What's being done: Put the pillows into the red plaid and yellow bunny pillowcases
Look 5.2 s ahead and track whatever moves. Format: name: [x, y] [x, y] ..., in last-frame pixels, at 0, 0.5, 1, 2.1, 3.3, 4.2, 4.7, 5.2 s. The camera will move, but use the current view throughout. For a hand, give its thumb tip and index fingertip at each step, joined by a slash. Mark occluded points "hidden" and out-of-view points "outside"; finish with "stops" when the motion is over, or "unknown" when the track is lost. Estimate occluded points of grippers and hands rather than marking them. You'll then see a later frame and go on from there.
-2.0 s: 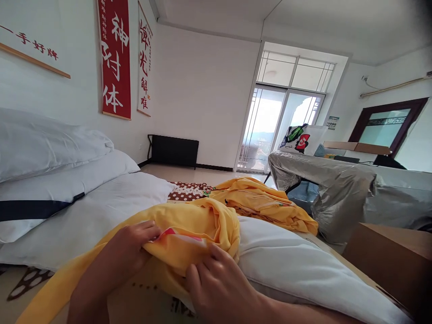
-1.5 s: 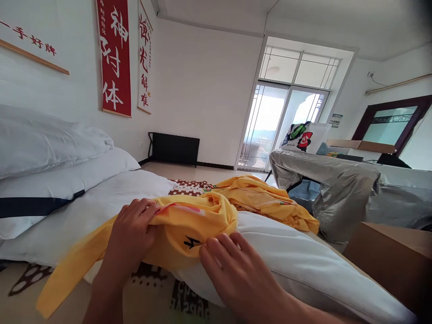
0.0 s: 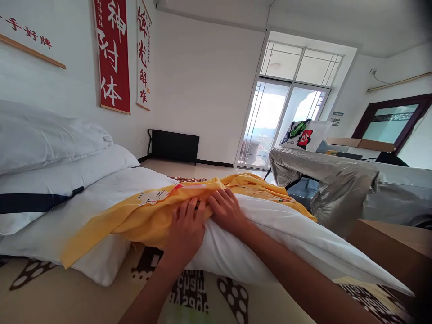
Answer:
yellow bunny pillowcase: [159, 212] [166, 210] [166, 203] [179, 222] [206, 185] [212, 223] [235, 198] [227, 195]
white pillow with navy stripe: [277, 238] [276, 233] [279, 234] [284, 246] outside [301, 312] [308, 313] [245, 268]
left hand: [199, 219]/[206, 204] [201, 222]/[209, 216] [185, 213]/[184, 222] [172, 217]/[180, 212] [158, 169]/[142, 174] [176, 277]/[172, 286] [228, 232]/[217, 220] unknown
right hand: [210, 200]/[210, 205] [209, 192]/[208, 178] [211, 197]/[210, 200] [224, 213]/[218, 214] [313, 178]/[300, 177] [292, 224]/[296, 220] [298, 221]/[293, 224] [261, 213]/[263, 211]

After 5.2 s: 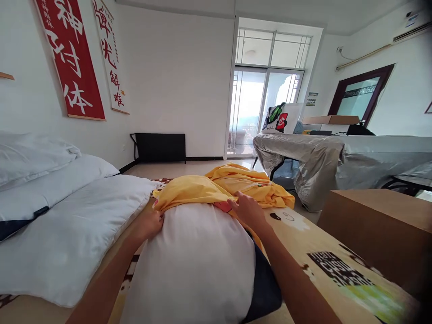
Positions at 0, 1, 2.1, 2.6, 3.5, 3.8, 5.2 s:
yellow bunny pillowcase: [196, 191] [199, 198] [191, 205] [190, 206] [189, 216] [188, 218] [190, 220]
white pillow with navy stripe: [199, 261] [195, 249] [208, 266] stops
right hand: [229, 203]/[233, 200] [192, 238]/[188, 242] [220, 214]/[215, 209] [215, 226]/[206, 218] [215, 245]/[208, 246] [215, 250]/[206, 249] [226, 210]/[227, 215]

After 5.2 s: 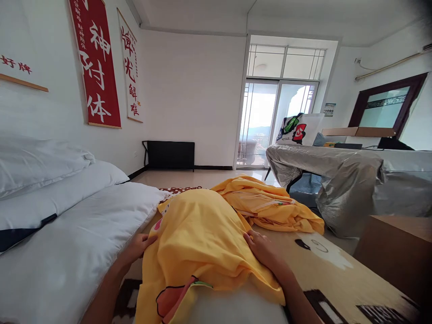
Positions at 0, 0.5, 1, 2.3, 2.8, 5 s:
left hand: [163, 234]/[156, 248] [145, 239]/[131, 251] unknown
right hand: [245, 233]/[245, 239] [257, 237]/[253, 235] [255, 241]/[251, 235] [236, 233]/[236, 242] [231, 252]/[231, 258] [222, 264]/[224, 275]

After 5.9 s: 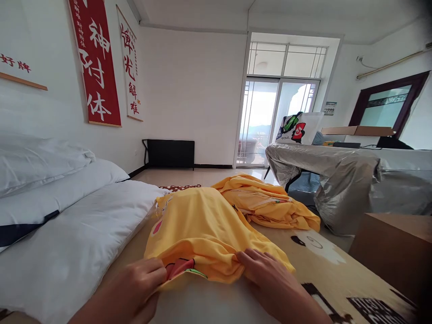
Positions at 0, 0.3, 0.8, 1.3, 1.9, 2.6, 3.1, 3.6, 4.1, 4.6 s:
yellow bunny pillowcase: [204, 234] [203, 228] [201, 221] [204, 225] [202, 211] [198, 202] [195, 197] stops
white pillow with navy stripe: [206, 302] [206, 302] [206, 302] [206, 302] [206, 302] [207, 262] [208, 274] [210, 293] [211, 225] [209, 220]
left hand: [158, 294]/[166, 294] [130, 250]/[130, 251] [113, 229]/[119, 219] [115, 232]/[112, 224] [159, 224]/[137, 197] unknown
right hand: [257, 281]/[235, 268] [279, 251]/[264, 246] [299, 223]/[295, 220] [296, 226]/[296, 212] [262, 221]/[283, 196] [222, 209]/[224, 201] unknown

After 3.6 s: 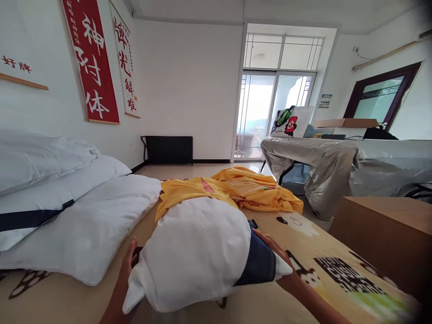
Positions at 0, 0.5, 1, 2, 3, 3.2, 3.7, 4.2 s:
white pillow with navy stripe: [203, 248] [201, 198] [200, 195] [200, 209] [200, 216] [200, 217] [198, 217] [196, 218]
left hand: [147, 259]/[137, 237] [144, 189]/[156, 192] [129, 192]/[145, 197] [138, 202]/[145, 215] [177, 215]/[176, 229] [191, 217]/[195, 227] [203, 214]/[196, 228] [212, 223]/[198, 233]
right hand: [259, 254]/[254, 233] [247, 193]/[249, 193] [261, 192]/[262, 193] [260, 195]/[262, 194] [235, 211]/[225, 215] [217, 217]/[211, 226] [204, 222]/[205, 230] [204, 221]/[205, 231]

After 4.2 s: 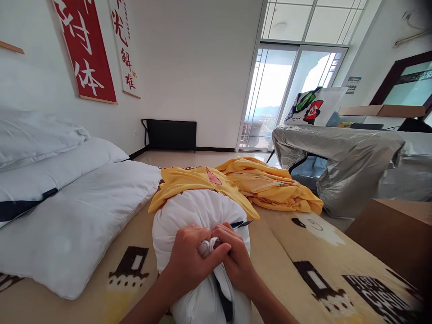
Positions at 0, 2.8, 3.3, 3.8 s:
white pillow with navy stripe: [201, 229] [190, 242] [184, 244] [185, 233]
left hand: [226, 242]/[204, 253] [240, 298]/[218, 311] [234, 226]/[212, 234] [214, 217]/[209, 224]
right hand: [214, 238]/[214, 252] [200, 247]/[206, 248] unknown

